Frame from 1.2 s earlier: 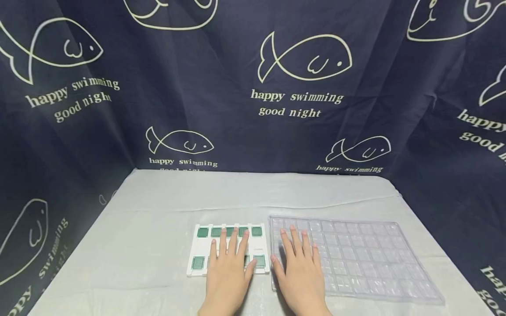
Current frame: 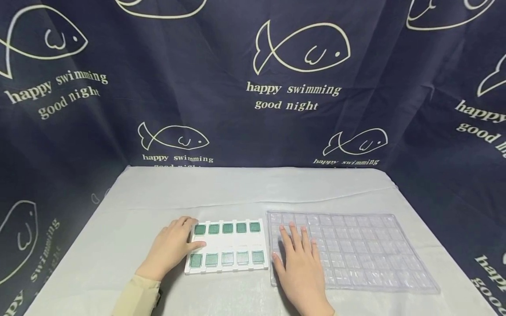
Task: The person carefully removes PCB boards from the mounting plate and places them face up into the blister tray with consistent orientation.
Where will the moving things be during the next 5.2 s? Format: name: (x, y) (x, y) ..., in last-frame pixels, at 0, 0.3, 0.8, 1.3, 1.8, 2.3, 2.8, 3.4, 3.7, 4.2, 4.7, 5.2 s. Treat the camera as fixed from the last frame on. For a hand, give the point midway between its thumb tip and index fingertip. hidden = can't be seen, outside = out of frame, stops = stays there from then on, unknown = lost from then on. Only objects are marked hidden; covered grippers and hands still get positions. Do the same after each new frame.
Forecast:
small green square PCB: (255, 226) (255, 226) (255, 226) (255, 226) (255, 226) (254, 226) (254, 226) (254, 226) (255, 223) (257, 221) (266, 219) (273, 217)
right hand: (282, 242) (281, 244) (280, 246) (272, 246) (259, 227) (257, 229) (257, 230) (257, 229) (257, 226) (260, 223) (269, 221) (276, 219)

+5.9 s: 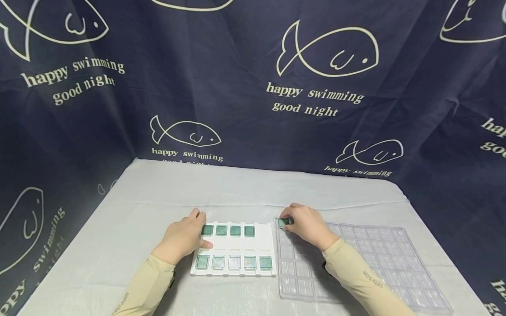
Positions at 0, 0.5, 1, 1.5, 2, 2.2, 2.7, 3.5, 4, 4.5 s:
right hand: (287, 226) (287, 229) (287, 231) (287, 231) (286, 230) (285, 229) (279, 228) (259, 228) (249, 233) (251, 232)

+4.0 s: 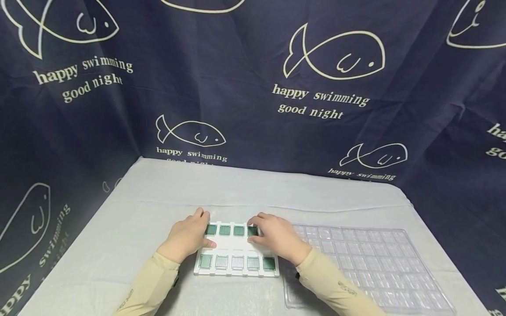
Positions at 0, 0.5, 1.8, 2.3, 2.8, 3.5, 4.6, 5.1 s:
small green square PCB: (252, 231) (253, 230) (253, 231) (254, 231) (255, 233) (259, 236) (285, 232) (297, 230)
right hand: (253, 233) (255, 232) (256, 233) (257, 232) (258, 234) (262, 238) (288, 234) (301, 232)

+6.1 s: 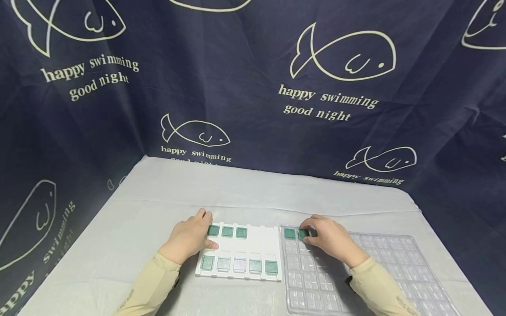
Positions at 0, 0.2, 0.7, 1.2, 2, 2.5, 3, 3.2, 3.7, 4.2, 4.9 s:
right hand: (308, 236) (308, 236) (308, 236) (307, 236) (306, 235) (305, 232) (302, 236) (298, 240) (287, 254) (275, 265) (273, 269)

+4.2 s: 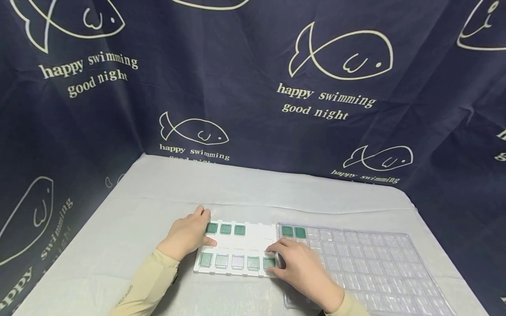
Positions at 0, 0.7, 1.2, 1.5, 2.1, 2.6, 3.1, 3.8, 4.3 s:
small green square PCB: (270, 262) (269, 263) (270, 263) (270, 263) (270, 263) (272, 261) (272, 261) (278, 256) (283, 251)
right hand: (273, 263) (271, 266) (272, 267) (273, 266) (273, 266) (275, 263) (275, 263) (280, 259) (285, 255)

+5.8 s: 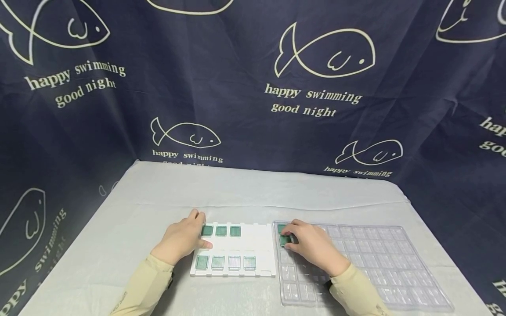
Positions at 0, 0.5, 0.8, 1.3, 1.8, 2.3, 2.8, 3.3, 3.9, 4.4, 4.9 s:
right hand: (288, 243) (288, 244) (288, 244) (287, 244) (280, 249) (276, 254) (268, 264) (264, 269) (269, 266) stops

